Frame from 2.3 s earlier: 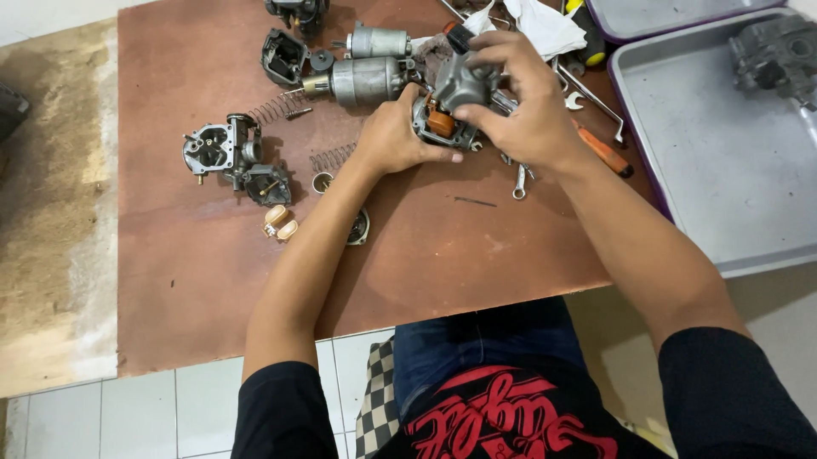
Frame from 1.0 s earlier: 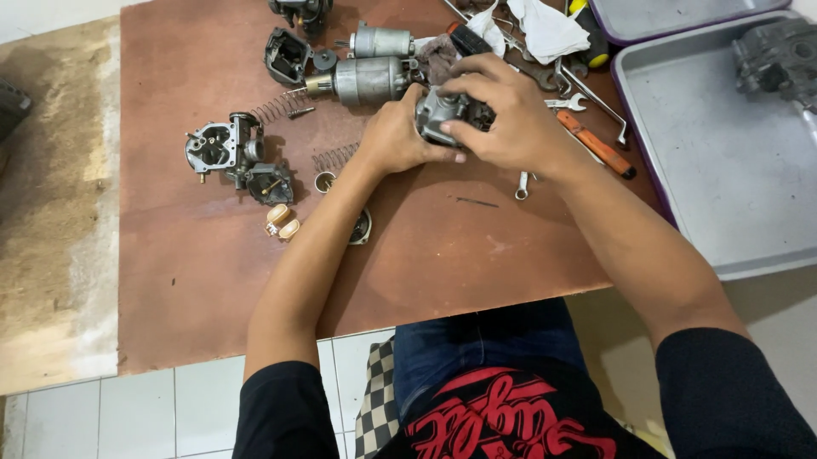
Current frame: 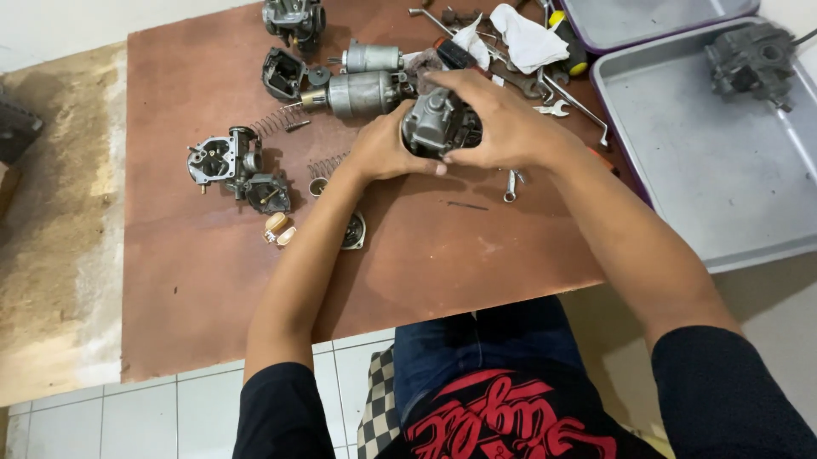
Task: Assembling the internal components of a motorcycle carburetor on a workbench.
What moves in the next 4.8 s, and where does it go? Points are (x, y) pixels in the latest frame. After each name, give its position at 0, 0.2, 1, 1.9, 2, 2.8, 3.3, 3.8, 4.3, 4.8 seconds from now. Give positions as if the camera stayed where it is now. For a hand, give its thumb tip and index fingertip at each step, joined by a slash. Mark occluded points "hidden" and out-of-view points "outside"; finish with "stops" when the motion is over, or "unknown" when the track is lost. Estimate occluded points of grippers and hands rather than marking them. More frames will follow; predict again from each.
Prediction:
grey metal carburetor body: (442, 134) (441, 136) (436, 137) (425, 146) (425, 146) (424, 148) (425, 147) (420, 149) (423, 151) (423, 156)
silver float bowl cover: (434, 119) (435, 119) (428, 125) (421, 130) (422, 131) (420, 131) (424, 130) (425, 136) (424, 142) (419, 146)
left hand: (440, 173)/(423, 113) (434, 181)/(425, 95) (405, 171)/(407, 79) (397, 186)/(420, 87) (395, 187)/(418, 86) (388, 195)/(411, 95) (411, 168)/(400, 95) (403, 110)/(403, 93) (408, 113)/(404, 114) (390, 94)/(400, 115)
right hand: (459, 158)/(431, 78) (464, 157)/(434, 74) (450, 163)/(434, 75) (453, 158)/(447, 104) (454, 160)/(449, 104) (442, 142)/(427, 108) (452, 166)/(442, 88) (458, 180)/(442, 111) (455, 167)/(449, 135) (446, 188)/(460, 145)

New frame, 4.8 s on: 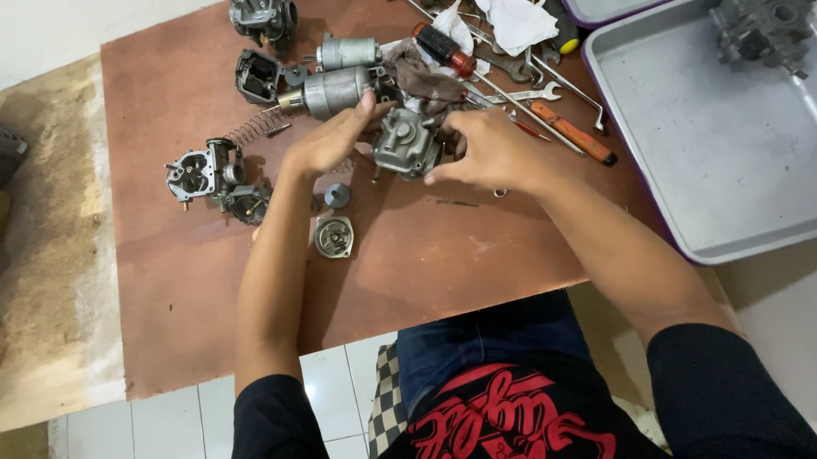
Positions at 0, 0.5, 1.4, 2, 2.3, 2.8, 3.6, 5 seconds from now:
grey metal carburetor body: (408, 150) (413, 156) (415, 161) (399, 163) (399, 164) (399, 155) (397, 152) (356, 143)
silver float bowl cover: (403, 140) (406, 143) (410, 144) (388, 148) (389, 149) (393, 136) (386, 134) (341, 126)
left hand: (366, 89)/(385, 107) (399, 147)/(396, 109) (401, 174)/(411, 117) (371, 180)/(404, 115) (371, 186)/(404, 113) (384, 157)/(391, 105) (373, 158)/(385, 112) (336, 139)/(351, 119)
right hand: (433, 184)/(447, 136) (434, 181)/(448, 160) (465, 138)/(462, 123) (430, 186)/(417, 120) (430, 188)/(413, 95) (416, 178)/(400, 100) (500, 80)/(496, 49) (502, 121)/(495, 108)

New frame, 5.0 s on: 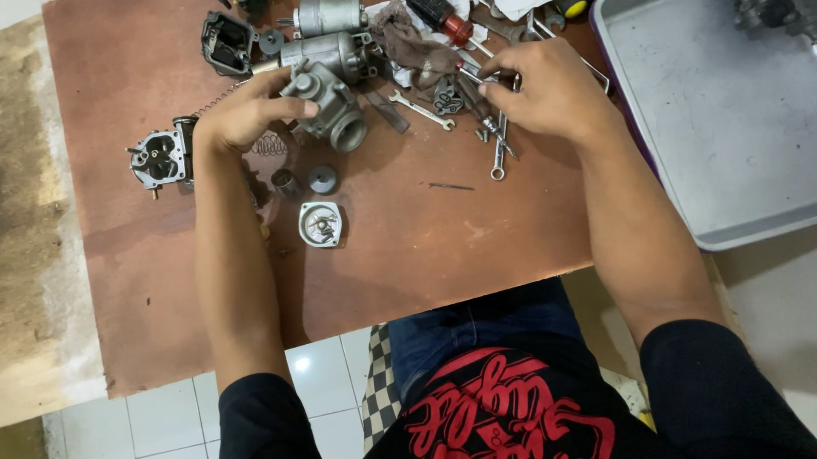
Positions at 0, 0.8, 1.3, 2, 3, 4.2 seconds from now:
grey metal carburetor body: (332, 115) (180, 40) (141, 41) (109, 50) (122, 66) (146, 70)
silver float bowl cover: (314, 94) (113, 32) (84, 42) (55, 42) (71, 59) (95, 58)
left hand: (308, 111)/(325, 85) (63, 30)/(103, 4) (26, 45)/(102, 31) (22, 50)/(90, 41) (45, 67)/(101, 63) (76, 67)/(110, 57)
right hand: (496, 91)/(488, 75) (484, 96)/(477, 80) (413, 95)/(409, 81) (316, 43)/(311, 32) (318, 56)/(322, 59) (319, 71)/(324, 68)

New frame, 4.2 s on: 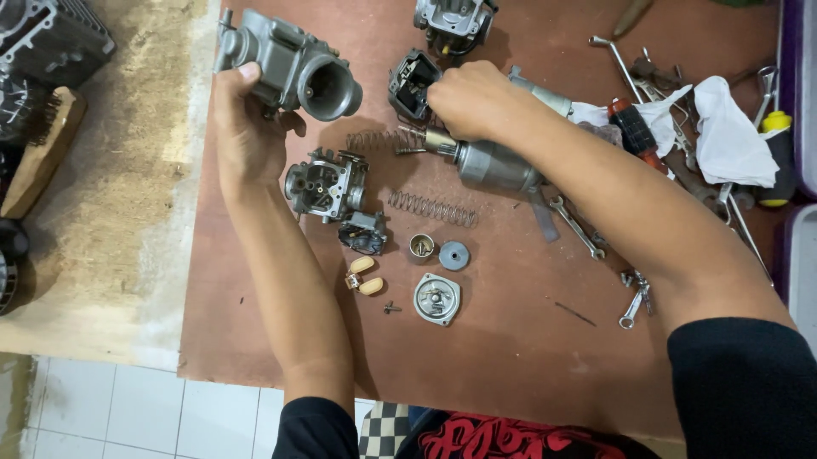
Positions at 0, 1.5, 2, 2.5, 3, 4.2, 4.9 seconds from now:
grey metal carburetor body: (304, 79) (303, 80) (305, 82) (307, 81) (308, 81) (306, 80) (347, 102)
silver float bowl cover: (260, 54) (261, 57) (263, 59) (266, 57) (267, 56) (264, 54) (309, 69)
dark open float bowl with gasket: (414, 85) (414, 85) (414, 85) (414, 85) (416, 91) (396, 113) (396, 113)
left hand: (246, 71)/(269, 44) (243, 74)/(268, 52) (250, 75)/(267, 52) (249, 73)/(268, 52) (250, 72)/(274, 50) (247, 69)/(277, 49) (293, 88)/(314, 73)
right hand: (456, 112)/(462, 109) (483, 83)/(479, 78) (473, 100)/(486, 95) (464, 84)/(457, 80) (445, 95)/(453, 96) (445, 105)/(449, 104) (504, 144)/(502, 132)

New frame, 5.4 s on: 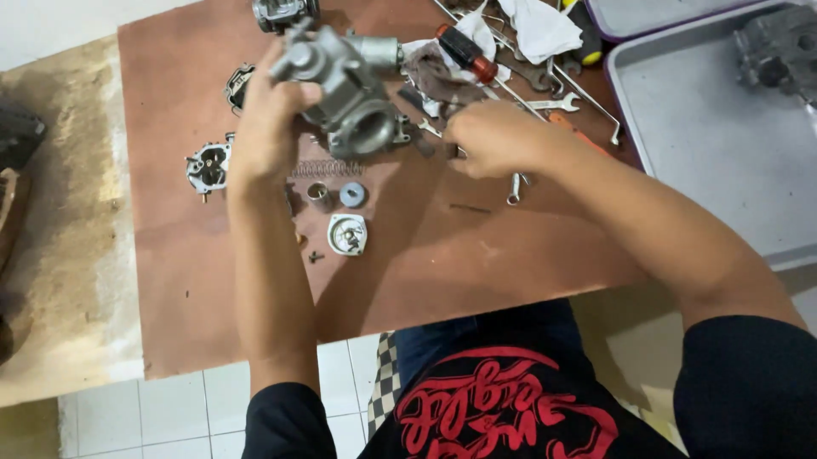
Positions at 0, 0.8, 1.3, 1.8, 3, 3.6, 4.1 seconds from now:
grey metal carburetor body: (347, 105) (421, 142) (429, 148) (431, 154) (432, 171) stops
silver float bowl cover: (315, 69) (411, 120) (416, 129) (420, 136) (418, 183) (419, 180) (418, 173)
small metal screw: hidden hidden hidden hidden (476, 139) (494, 124) (498, 119)
left hand: (311, 94)/(321, 36) (408, 126)/(402, 100) (413, 149)/(418, 98) (407, 159)/(427, 99) (411, 216)/(441, 121) (404, 207)/(441, 121) (405, 200)/(438, 118)
right hand: (464, 165)/(470, 151) (470, 158)/(478, 147) (487, 129)/(478, 119) (487, 137)/(480, 125) (479, 142)/(476, 127) (497, 129)/(497, 115) (502, 125)/(503, 111)

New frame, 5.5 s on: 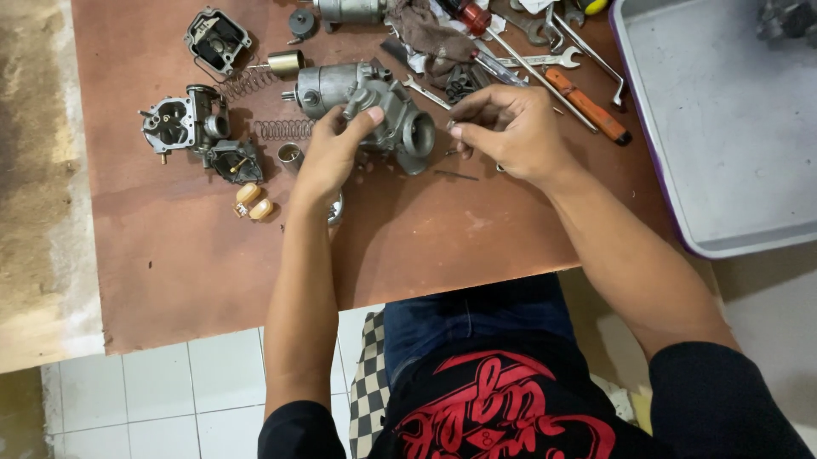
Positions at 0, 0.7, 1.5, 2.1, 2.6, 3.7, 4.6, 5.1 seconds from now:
grey metal carburetor body: (397, 130) (400, 130) (404, 126) (420, 163) (411, 177) (411, 178) (413, 171) (411, 169)
silver float bowl cover: (371, 105) (380, 100) (383, 102) (408, 148) (403, 190) (404, 192) (404, 160) (402, 159)
small metal screw: (452, 125) (397, 119) hidden hidden hidden hidden hidden hidden
small metal screw: hidden hidden (450, 151) (449, 124) (432, 137) (416, 154) hidden hidden
left hand: (374, 114)/(370, 111) (384, 111)/(368, 107) (387, 112)/(366, 106) (406, 177)/(405, 112) (389, 221)/(417, 127) (390, 222)/(414, 124) (393, 190)/(411, 115) (392, 188)/(410, 112)
right hand: (454, 134)/(451, 118) (408, 122)/(398, 117) (453, 93)/(424, 97) (467, 128)/(455, 124) (448, 142)/(436, 133) (447, 154)/(425, 163) (442, 123)/(416, 117) (505, 38)/(494, 28)

